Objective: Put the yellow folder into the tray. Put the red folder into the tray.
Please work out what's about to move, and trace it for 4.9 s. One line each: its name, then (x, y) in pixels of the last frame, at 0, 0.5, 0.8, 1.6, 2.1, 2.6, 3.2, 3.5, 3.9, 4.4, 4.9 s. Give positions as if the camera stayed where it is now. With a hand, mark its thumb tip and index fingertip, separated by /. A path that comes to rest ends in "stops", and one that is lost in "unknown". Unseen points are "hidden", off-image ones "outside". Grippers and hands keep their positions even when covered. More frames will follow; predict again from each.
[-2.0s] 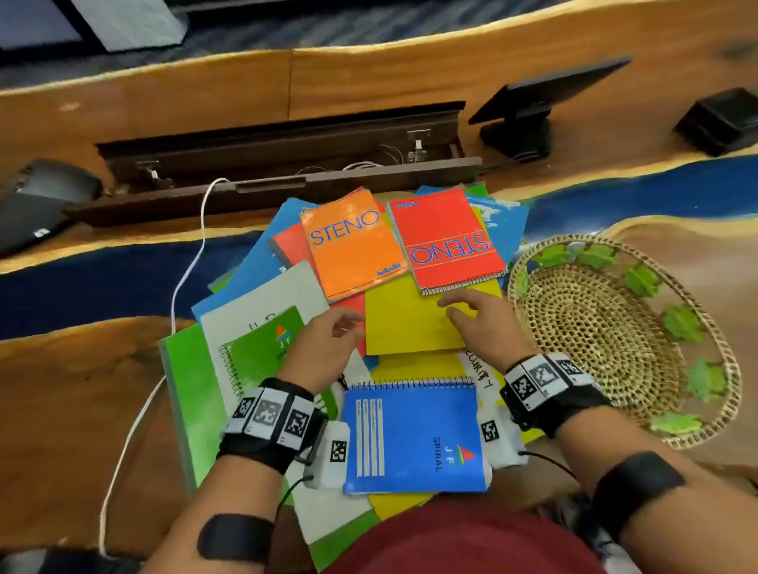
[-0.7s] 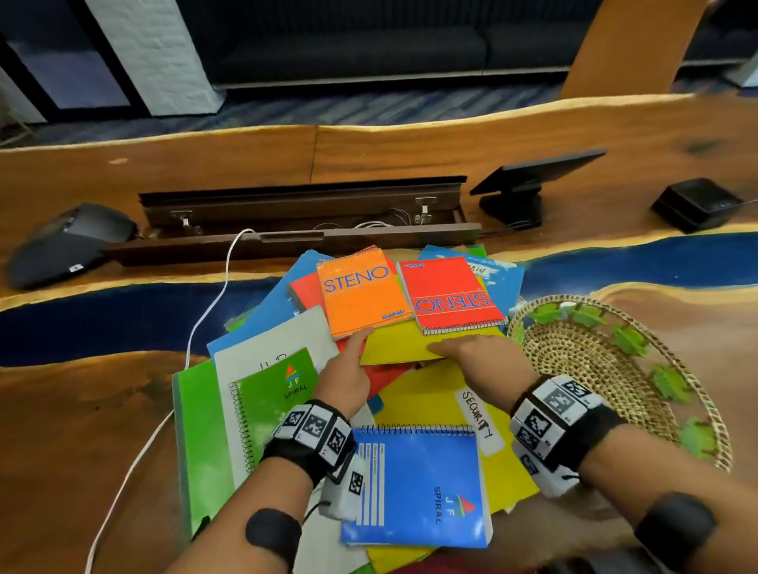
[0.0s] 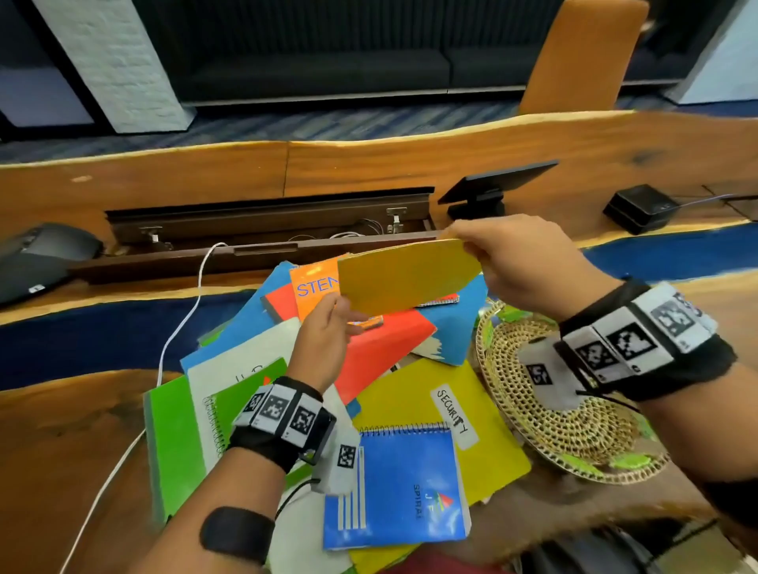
yellow H.R. folder: (406, 276) (479, 278) (528, 310) (562, 364) (555, 358) (555, 352) (559, 346) stops
left hand: (343, 295)/(359, 311) (427, 300)/(423, 264) (475, 333)/(477, 299) (515, 375)/(508, 348) (535, 410)/(530, 383) (537, 403)/(540, 381) (417, 388)/(425, 373) (359, 364)/(367, 346) (363, 385)/(369, 344) (363, 403)/(353, 350) (364, 398)/(354, 345)
right hand: (475, 248)/(439, 239) (584, 329)/(534, 300) (635, 366)/(612, 329) (664, 411)/(635, 378) (590, 408)/(571, 392) (576, 391)/(561, 374) (499, 368)/(487, 353) (455, 376)/(441, 361) (447, 373)/(427, 348) (438, 359)/(428, 346) (441, 363)/(421, 330)

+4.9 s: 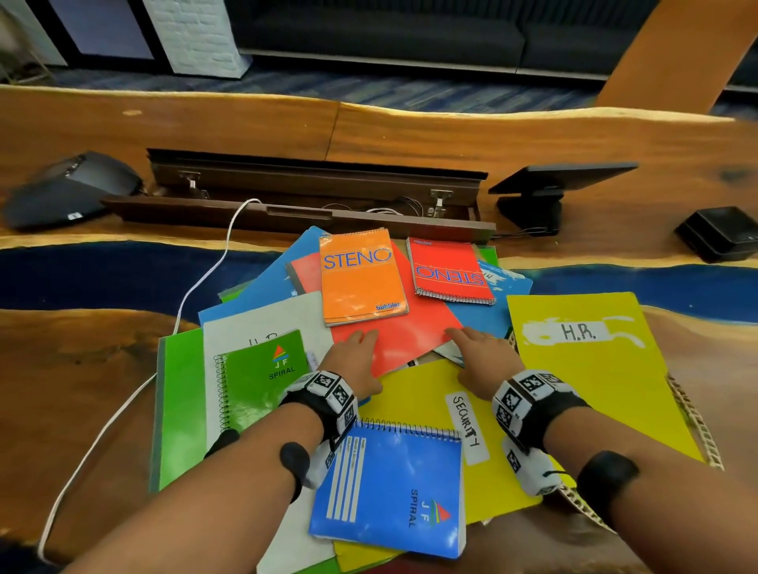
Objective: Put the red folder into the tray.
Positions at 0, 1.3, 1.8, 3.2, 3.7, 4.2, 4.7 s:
red folder: (397, 322) (400, 306) (454, 292) (615, 378) (608, 381) (600, 379) (602, 380)
left hand: (375, 387)/(374, 330) (365, 376)/(379, 342) (381, 371)/(383, 344) (545, 399)/(526, 400) (545, 417)/(539, 404) (537, 421)/(543, 401) (539, 412)/(547, 395)
right hand: (463, 367)/(448, 327) (441, 311)/(441, 291) (523, 300)/(524, 292) (707, 446)/(697, 430) (714, 442)/(696, 411) (665, 438)/(666, 382) (639, 405)/(638, 371)

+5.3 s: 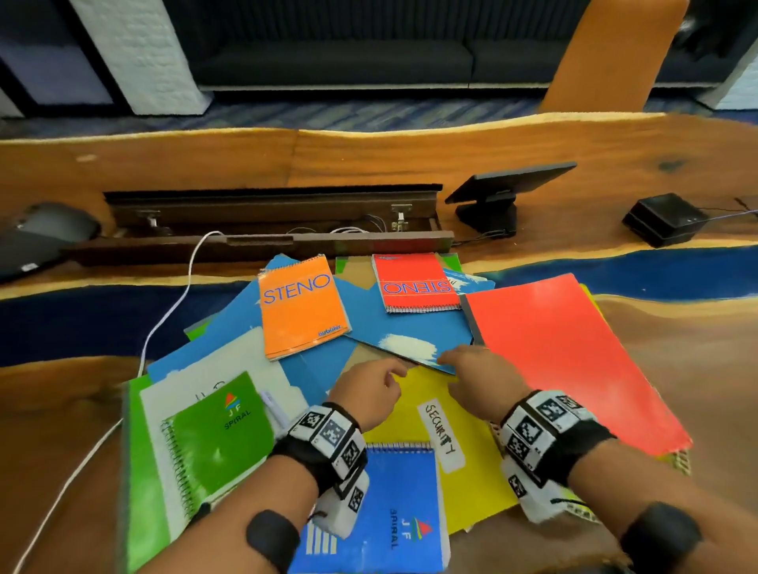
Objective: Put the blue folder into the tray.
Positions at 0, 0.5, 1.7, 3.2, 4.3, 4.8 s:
blue ADMIN folder: (403, 322) (394, 322) (392, 313) (370, 306) (575, 350) (570, 362)
left hand: (395, 378)/(409, 373) (367, 404)/(381, 381) (356, 400)/(368, 377) (334, 263)/(333, 253) (513, 397)/(507, 400) (514, 404)/(509, 409)
right hand: (457, 379)/(436, 358) (435, 368)/(413, 341) (450, 342)/(421, 327) (480, 333)/(451, 339) (673, 388)/(654, 359) (656, 398)/(650, 360)

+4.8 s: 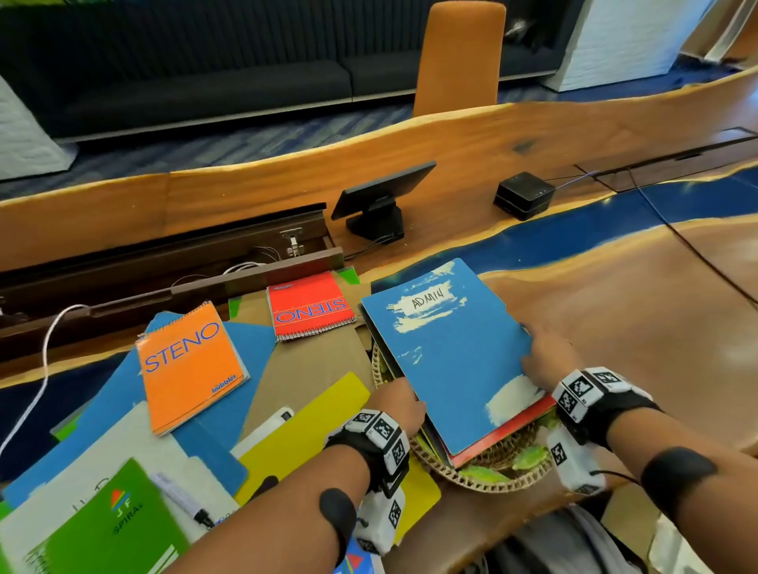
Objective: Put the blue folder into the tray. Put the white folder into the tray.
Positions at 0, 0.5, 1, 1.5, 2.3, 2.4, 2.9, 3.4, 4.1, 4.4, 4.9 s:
blue ADMIN folder: (454, 349) (450, 359) (417, 352) stops
white H.R. folder: (101, 462) (101, 462) (101, 462) (101, 462) (101, 462) (101, 462) (96, 488) (87, 481) outside outside (151, 299)
left hand: (416, 403)/(408, 410) (422, 403)/(413, 391) (417, 401)/(419, 388) (251, 450)/(259, 437) outside outside (67, 572)/outside (26, 548)/(30, 547) outside outside (54, 320)/(58, 317)
right hand: (533, 358)/(523, 325) (525, 367)/(513, 342) (433, 351)/(423, 329) (302, 423)/(288, 416) (226, 487)/(217, 469) (224, 490)/(214, 470) (220, 509)/(207, 485) (219, 503)/(200, 472) (210, 501)/(187, 471) (214, 488)/(195, 459) (284, 357)/(288, 308)

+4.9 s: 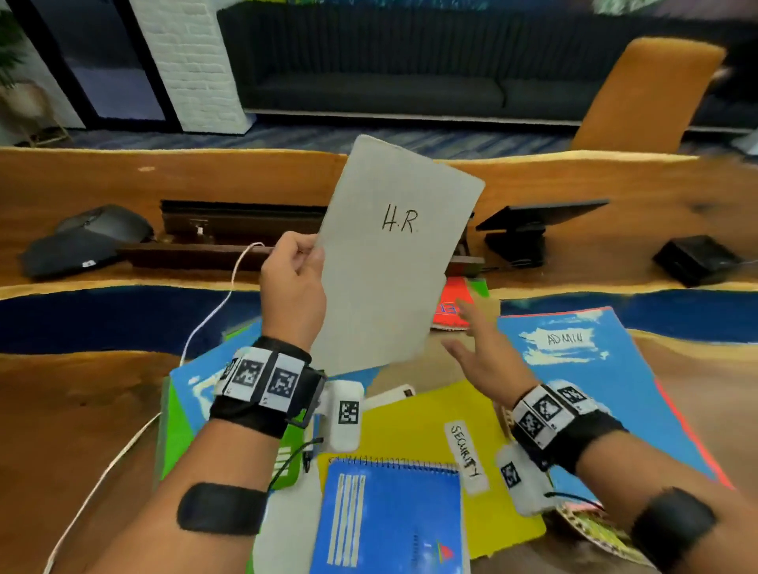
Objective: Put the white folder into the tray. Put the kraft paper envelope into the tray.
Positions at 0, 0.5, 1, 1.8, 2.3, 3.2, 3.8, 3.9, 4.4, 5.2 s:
white H.R. folder: (385, 254) (587, 349) (608, 395) (604, 395) (619, 379) stops
kraft paper envelope: (426, 369) (426, 369) (426, 369) (426, 369) (426, 369) (442, 354) (444, 346) (444, 342) (445, 320) (537, 279)
left hand: (317, 249)/(327, 248) (514, 335)/(524, 320) (535, 408)/(520, 350) (546, 425)/(536, 384) (443, 402)/(451, 387) (410, 426)/(415, 377) (411, 423)/(410, 376) (411, 423)/(410, 378) (411, 420)/(405, 381) (459, 316)/(453, 301)
right hand: (443, 340)/(456, 297) (652, 382)/(642, 333) (679, 411)/(670, 379) (638, 404)/(627, 374) (516, 387)/(502, 375) (486, 359)/(500, 343) (477, 357)/(493, 355) (477, 356)/(492, 355) (499, 310)/(501, 306) (631, 250)/(632, 235)

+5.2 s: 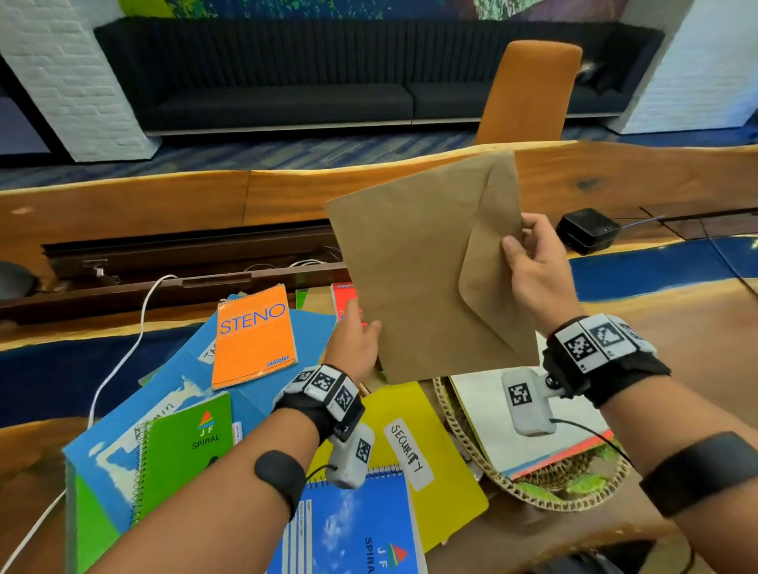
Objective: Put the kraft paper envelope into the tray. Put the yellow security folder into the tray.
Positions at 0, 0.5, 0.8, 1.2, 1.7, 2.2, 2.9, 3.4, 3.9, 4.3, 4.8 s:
kraft paper envelope: (436, 272) (506, 311) (527, 355) (514, 369) (509, 372) (504, 377) stops
yellow SECURITY folder: (403, 459) (403, 459) (403, 459) (403, 459) (403, 459) (403, 459) (403, 459) (403, 459) (365, 470) (357, 455) (339, 418)
left hand: (377, 319)/(371, 304) (445, 340)/(445, 324) (470, 389)/(469, 342) (470, 402)/(466, 369) (475, 408)/(469, 376) (437, 395)/(442, 381) (253, 475)/(259, 456) (251, 507)/(243, 469) (311, 509)/(300, 456) (312, 502)/(301, 472) (315, 432)/(289, 394)
right hand: (508, 234)/(504, 221) (564, 324)/(579, 256) (589, 348)/(580, 315) (574, 361)/(556, 323) (557, 375)/(544, 346) (468, 349)/(454, 331) (354, 435)/(340, 426) (357, 423)/(343, 391) (396, 403)/(404, 372) (389, 388)/(388, 364) (367, 311)/(365, 310)

